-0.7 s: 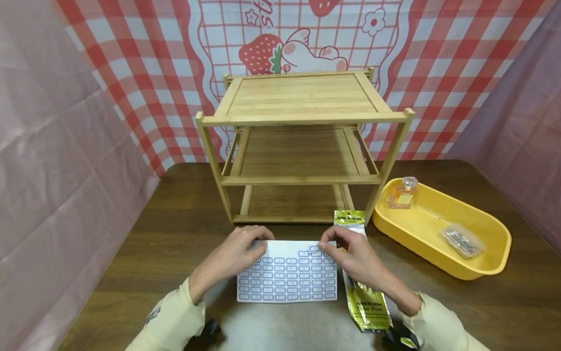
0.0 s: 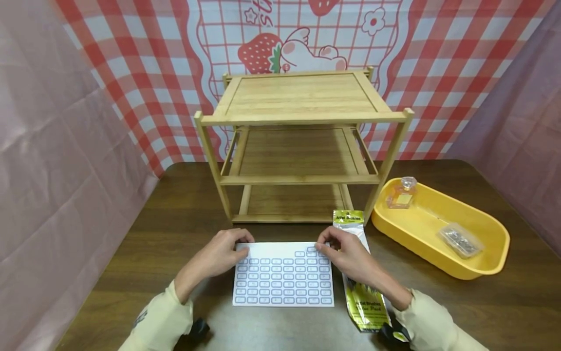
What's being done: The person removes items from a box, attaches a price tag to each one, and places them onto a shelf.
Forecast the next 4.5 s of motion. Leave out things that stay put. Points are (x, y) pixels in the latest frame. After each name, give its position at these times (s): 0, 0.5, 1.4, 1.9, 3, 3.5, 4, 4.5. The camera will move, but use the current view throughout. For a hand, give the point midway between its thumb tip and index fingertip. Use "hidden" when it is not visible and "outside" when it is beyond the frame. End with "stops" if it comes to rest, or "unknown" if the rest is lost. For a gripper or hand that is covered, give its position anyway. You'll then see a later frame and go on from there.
left hand: (257, 247) (257, 251) (257, 254) (271, 245) (308, 247) (310, 247) (312, 248) (319, 251)

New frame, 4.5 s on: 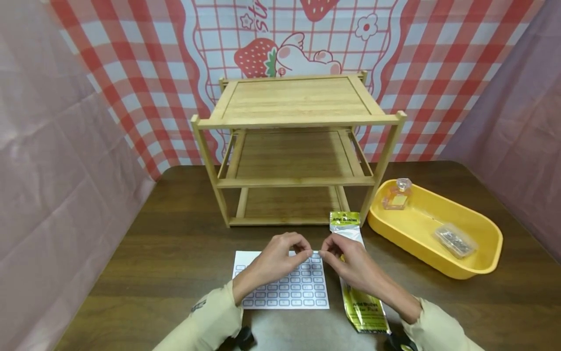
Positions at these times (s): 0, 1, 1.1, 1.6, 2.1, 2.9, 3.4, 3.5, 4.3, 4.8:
small price tag sticker: (316, 253) (330, 256) (331, 257) (338, 260) (345, 264) (352, 270) stops
left hand: (316, 253) (331, 254) (332, 254) (338, 255) (345, 260) (352, 266) stops
right hand: (326, 254) (340, 254) (341, 254) (348, 254) (355, 260) (361, 266) stops

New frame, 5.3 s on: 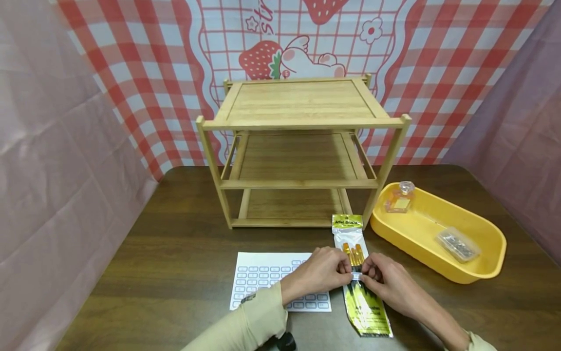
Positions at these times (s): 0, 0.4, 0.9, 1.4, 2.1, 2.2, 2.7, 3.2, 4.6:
small price tag sticker: (356, 276) (356, 276) (356, 277) (356, 277) (356, 277) (356, 277) (356, 276) (358, 272) (355, 262)
pack of artist brushes: (358, 273) (358, 273) (358, 273) (358, 273) (358, 273) (358, 273) (358, 271) (360, 266) (359, 252)
left hand: (354, 274) (354, 274) (354, 273) (343, 258) (341, 250) (341, 250) (337, 251) (342, 242) (354, 228)
right hand: (366, 273) (366, 273) (367, 273) (372, 261) (372, 260) (372, 261) (374, 261) (376, 255) (371, 260)

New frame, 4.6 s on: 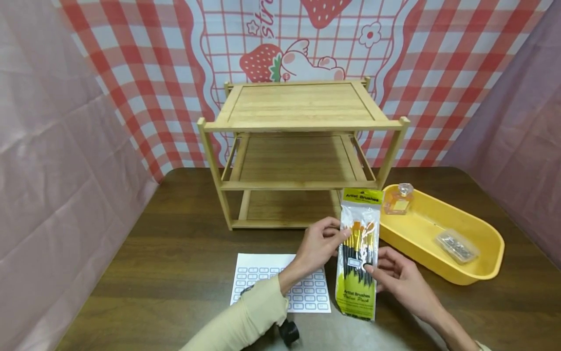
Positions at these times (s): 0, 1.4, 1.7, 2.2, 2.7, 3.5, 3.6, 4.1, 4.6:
small price tag sticker: (354, 263) (356, 251) (357, 247) (360, 242) (359, 236) (358, 229) (359, 228) (357, 223) (354, 219)
pack of artist brushes: (359, 253) (361, 238) (362, 234) (365, 228) (364, 222) (364, 214) (365, 213) (364, 208) (361, 203)
left hand: (354, 229) (326, 217) (300, 213) (271, 207) (248, 201) (221, 188) (219, 187) (220, 181) (225, 180)
right hand: (371, 261) (372, 252) (373, 248) (376, 242) (375, 236) (376, 230) (375, 229) (374, 225) (372, 220)

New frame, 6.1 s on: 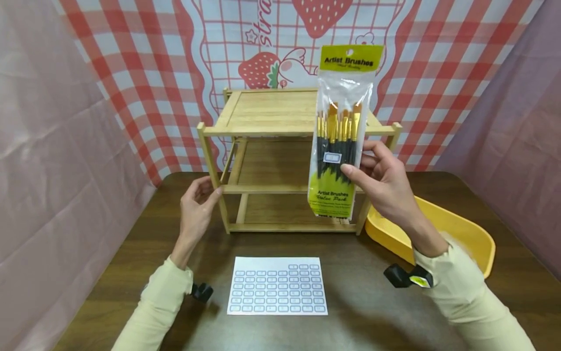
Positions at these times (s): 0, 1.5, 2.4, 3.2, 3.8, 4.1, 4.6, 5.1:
small price tag sticker: (332, 157) (315, 101) (310, 91) (309, 86) (307, 89) (305, 91) (304, 96) (303, 103)
pack of artist brushes: (340, 135) (321, 82) (316, 74) (314, 74) (311, 83) (309, 86) (307, 91) (306, 98)
right hand: (351, 160) (333, 106) (329, 95) (326, 92) (321, 95) (319, 97) (319, 101) (319, 103)

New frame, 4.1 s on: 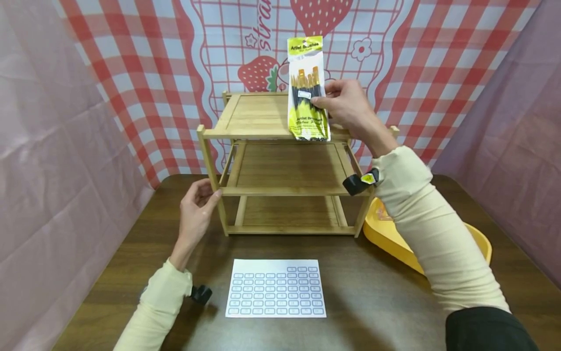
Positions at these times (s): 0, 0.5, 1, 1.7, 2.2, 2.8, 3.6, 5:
small price tag sticker: (304, 95) (302, 100) (302, 107) stops
pack of artist brushes: (308, 90) (306, 95) (305, 102) stops
left hand: (223, 186) (224, 186) (224, 186) (224, 186) (224, 186) (223, 187) (223, 187) (220, 199)
right hand: (318, 100) (318, 104) (318, 107) (321, 104) (331, 101) (359, 124) (389, 170) (413, 202)

